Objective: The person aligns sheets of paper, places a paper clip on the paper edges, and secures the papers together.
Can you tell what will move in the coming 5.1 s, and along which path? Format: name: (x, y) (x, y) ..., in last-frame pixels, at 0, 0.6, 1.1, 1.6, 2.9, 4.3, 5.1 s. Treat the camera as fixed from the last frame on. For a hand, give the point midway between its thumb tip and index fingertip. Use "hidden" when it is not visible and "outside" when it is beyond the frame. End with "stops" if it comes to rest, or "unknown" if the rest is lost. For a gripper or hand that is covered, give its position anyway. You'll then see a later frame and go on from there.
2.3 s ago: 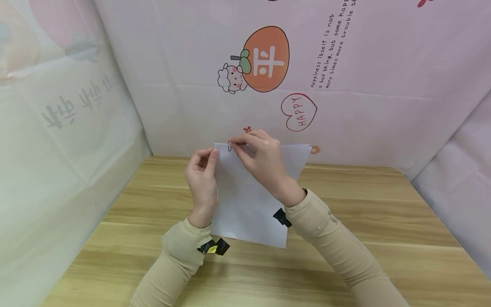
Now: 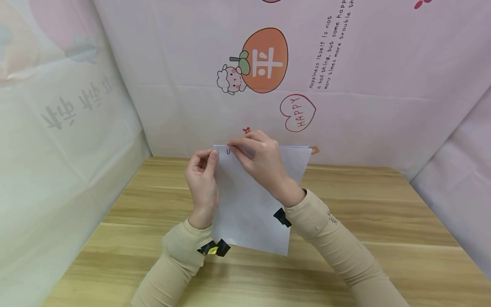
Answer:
right hand: (235, 147) (236, 148) (242, 144) (265, 144) (302, 140) (294, 173) (295, 173)

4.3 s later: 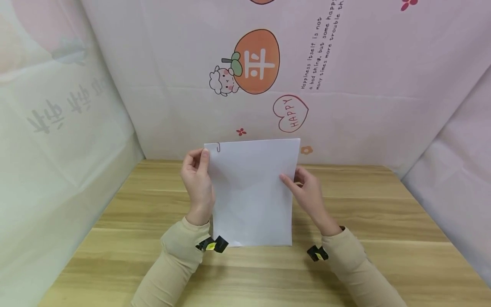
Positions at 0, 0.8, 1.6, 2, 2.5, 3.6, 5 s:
stack of white paper sheets: (252, 194) (252, 193) (256, 189) (261, 190) (264, 192) (263, 193) (262, 197)
small red paper clip: (219, 147) (220, 144) (227, 138) (231, 140) (237, 142) (242, 150) (241, 161)
left hand: (211, 149) (216, 153) (226, 172) (230, 177) (234, 177) (238, 177) (238, 181)

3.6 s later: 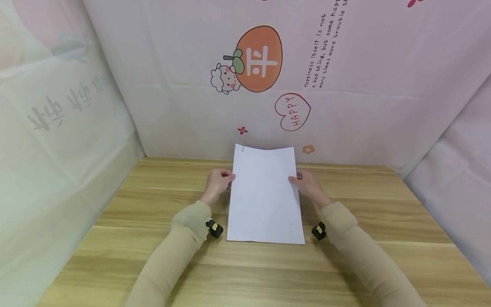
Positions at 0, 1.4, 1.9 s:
small red paper clip: (243, 148) (242, 160) (242, 162)

